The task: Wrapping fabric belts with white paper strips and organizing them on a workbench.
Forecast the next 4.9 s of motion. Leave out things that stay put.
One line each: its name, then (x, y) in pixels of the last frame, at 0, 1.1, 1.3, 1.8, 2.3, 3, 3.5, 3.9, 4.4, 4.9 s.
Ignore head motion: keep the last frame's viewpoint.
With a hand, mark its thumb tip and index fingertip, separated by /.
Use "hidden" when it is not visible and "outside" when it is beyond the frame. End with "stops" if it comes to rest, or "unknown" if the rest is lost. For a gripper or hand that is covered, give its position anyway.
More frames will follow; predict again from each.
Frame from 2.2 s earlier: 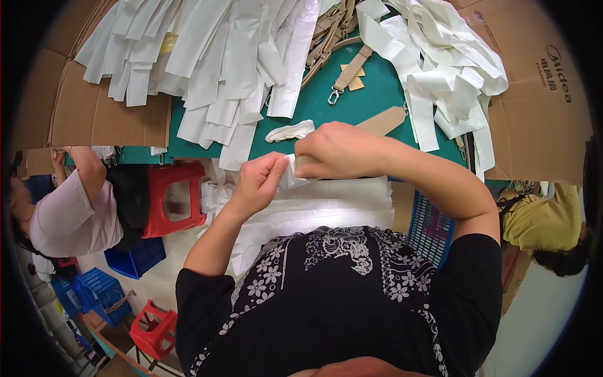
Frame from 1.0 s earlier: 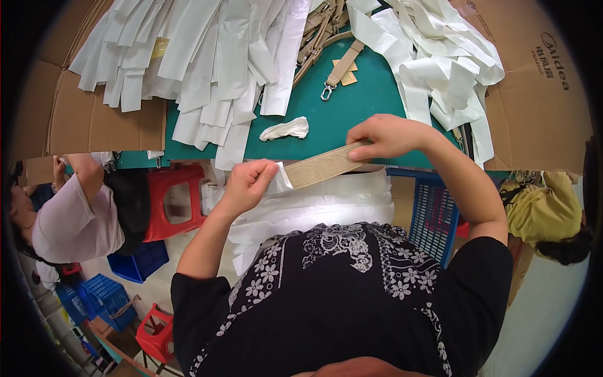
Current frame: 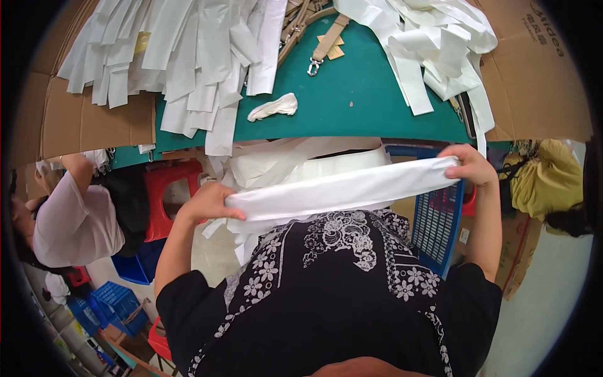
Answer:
white paper sleeve: (339, 190) (343, 205) (343, 205) (343, 205) (343, 205) (343, 205) (343, 205) hidden hidden hidden
beige fabric belt: (330, 38) (330, 38) (330, 38) (330, 38) (330, 38) (330, 38) (329, 37) (409, 35) (425, 52) (426, 49)
white paper sleeve: hidden hidden hidden hidden hidden (357, 155) (327, 153) (321, 139) (324, 142) (331, 151)
left hand: (245, 221)/(236, 208) (340, 165)/(343, 150) (338, 162)/(340, 152) (324, 189)/(326, 183) (357, 156)/(345, 150) (358, 157)/(357, 147) (325, 151)/(327, 148) (316, 140)/(316, 135) (323, 145)/(322, 141) (329, 151)/(326, 149)
right hand: (443, 179)/(434, 165) (368, 157)/(364, 144) (373, 176)/(367, 163) (364, 162)/(369, 152) (356, 193)/(350, 187) (362, 97)/(353, 88) (347, 28)/(332, 23) (376, 107)/(374, 95) (396, 117)/(395, 107) (395, 120)/(395, 108)

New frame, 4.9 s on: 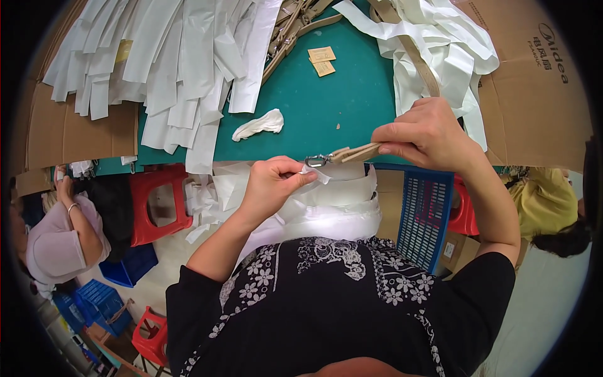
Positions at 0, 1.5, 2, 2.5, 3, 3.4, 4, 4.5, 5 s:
beige fabric belt: (426, 75) (421, 80) (423, 76) (431, 84) (340, 149) (380, 66) (391, 64) (335, 139) (204, 181)
white paper sleeve: (314, 175) (320, 181) (322, 176) (324, 177) (312, 169) (302, 153) (304, 162) (278, 163) (110, 238)
left hand: (312, 176)/(310, 173) (328, 171)/(333, 170) (326, 167)/(335, 161) (321, 171)/(331, 155) (310, 148)/(309, 155) (296, 142)/(300, 141) (298, 147)/(302, 146) (274, 142)/(280, 145) (105, 185)/(100, 195)
right hand: (384, 150)/(385, 138) (362, 162)/(370, 151) (366, 152)/(372, 143) (366, 142)/(371, 141) (342, 134)/(337, 120) (330, 146)/(342, 135) (335, 143)/(342, 129) (334, 130)/(349, 120) (264, 175)/(263, 163)

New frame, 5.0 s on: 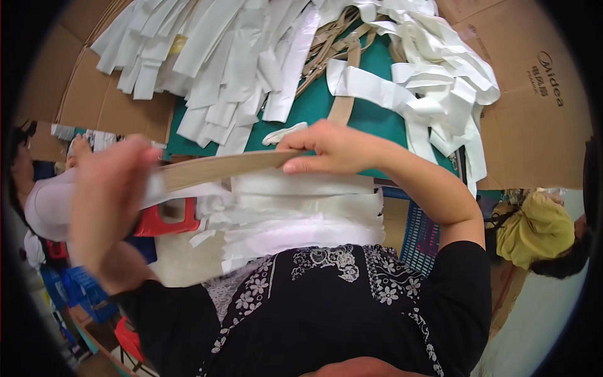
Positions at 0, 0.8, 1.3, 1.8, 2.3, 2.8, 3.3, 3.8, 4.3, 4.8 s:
beige fabric belt: (247, 163) (352, 164) (334, 116) (338, 118) (304, 146) (324, 140) (311, 145) (317, 152) (308, 155) (317, 162)
white paper sleeve: (154, 188) (286, 176) (271, 160) (260, 165) (276, 159) (275, 155) (262, 160) (277, 164) (285, 164) (283, 174)
left hand: (165, 141)/(154, 150) (289, 158)/(298, 164) (268, 141)/(278, 146) (266, 139)/(276, 145) (283, 136)/(293, 140) (275, 131)/(282, 138) (262, 136)/(266, 144) (278, 142)/(278, 151) (290, 143)/(292, 148) (261, 155)/(286, 145)
right hand: (295, 168)/(294, 160) (388, 148)/(398, 145) (372, 98)/(390, 92) (376, 84)/(391, 76) (320, 134)/(337, 128) (341, 128)/(367, 126) (327, 139)/(344, 133) (335, 151)/(348, 144) (303, 170)/(300, 122) (308, 171)/(315, 165)

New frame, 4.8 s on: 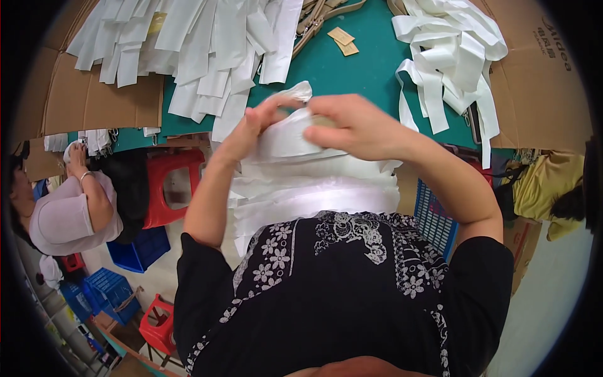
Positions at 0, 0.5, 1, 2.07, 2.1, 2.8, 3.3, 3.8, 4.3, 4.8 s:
white paper sleeve: (285, 139) (368, 211) (340, 181) stops
beige fabric belt: hidden hidden (348, 11) (348, 11) (348, 11) (332, 11) (376, 33) (388, 46) (369, 46) (347, 49)
white paper sleeve: hidden (331, 151) (331, 151) (340, 146) (341, 144) (318, 111) (317, 120) (329, 133) (331, 122) (279, 128)
loose white paper strip: (406, 108) (406, 108) (445, 100) hidden hidden hidden hidden hidden hidden hidden
left hand: (258, 123)/(285, 110) (264, 222)/(259, 220) (374, 159)/(375, 146) (303, 117)/(300, 107) (296, 111)/(294, 101) (317, 118)/(322, 121) (320, 132)/(321, 131) (330, 143)/(326, 143) (329, 133)/(331, 128) (273, 131)/(279, 133)
right hand: (313, 134)/(320, 127) (439, 208)/(437, 207) (457, 101)/(458, 105) (383, 153)/(385, 149) (385, 149)/(387, 145) (307, 45)/(325, 57) (372, 37)/(365, 35) (383, 55)/(371, 49) (344, 95)/(338, 88) (349, 55)/(334, 50)

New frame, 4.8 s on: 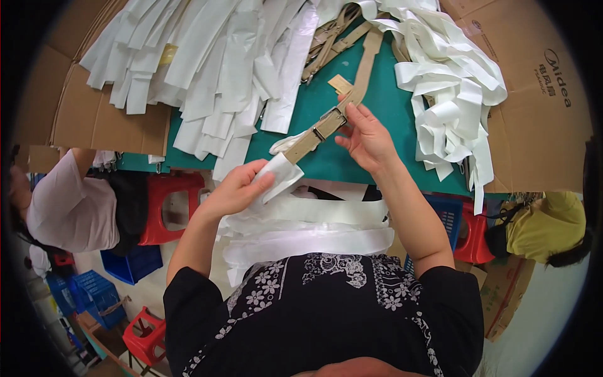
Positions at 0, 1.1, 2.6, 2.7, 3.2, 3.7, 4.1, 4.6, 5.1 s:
beige fabric belt: (351, 102) (378, 110) (388, 112) (382, 112) (368, 107) (359, 112) (353, 116) (341, 117) (344, 123)
white paper sleeve: (279, 176) (294, 181) (304, 180) (305, 179) (297, 195) (290, 192) (288, 199) (292, 189) (283, 181)
left hand: (273, 176)/(279, 178) (291, 177)/(291, 172) (301, 176)/(311, 169) (301, 176)/(311, 168) (297, 173)/(303, 183) (291, 162)/(301, 162) (293, 180)/(293, 179) (292, 174)/(291, 176) (280, 168)/(279, 170)
right hand: (352, 106)/(338, 99) (350, 132)/(354, 123) (356, 161)/(356, 153) (351, 160)/(351, 151) (331, 155)/(331, 141) (317, 164)/(319, 161) (317, 169)/(319, 163) (313, 163)/(313, 162) (296, 163)/(292, 161)

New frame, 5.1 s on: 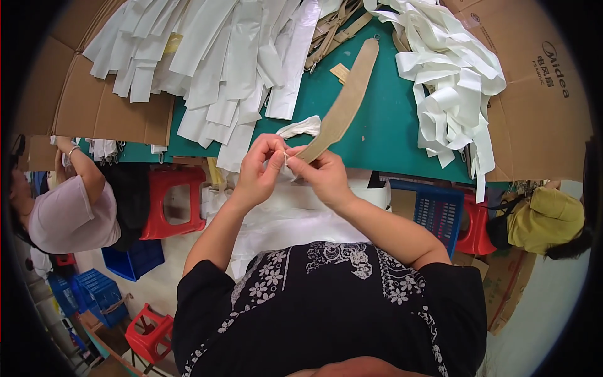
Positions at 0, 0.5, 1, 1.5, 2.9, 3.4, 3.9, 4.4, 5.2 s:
beige fabric belt: (345, 106) (341, 129) (352, 156) (343, 166) (297, 187) hidden hidden hidden hidden
white paper sleeve: (285, 168) (287, 174) (278, 169) (265, 181) (281, 198) (355, 241) (339, 231) stops
beige fabric belt: hidden hidden hidden hidden hidden hidden (323, 33) (323, 33) (392, 96)
white paper sleeve: hidden hidden hidden hidden hidden (324, 175) (324, 175) (324, 175) (349, 182)
left hand: (282, 154)/(281, 157) (286, 155)/(285, 155) (288, 181)/(275, 185) (286, 191)/(277, 199) (283, 202)/(273, 196) (272, 242)/(263, 240) (295, 141)/(298, 132) (342, 189)/(353, 173) (345, 193)/(336, 193)
right hand: (298, 148)/(294, 147) (310, 157)/(310, 150) (309, 167)/(309, 165) (350, 156)/(338, 149) (292, 194)/(301, 188) (452, 218)/(448, 212) (422, 212)/(421, 215) (368, 110)/(371, 120) (416, 148)/(398, 135)

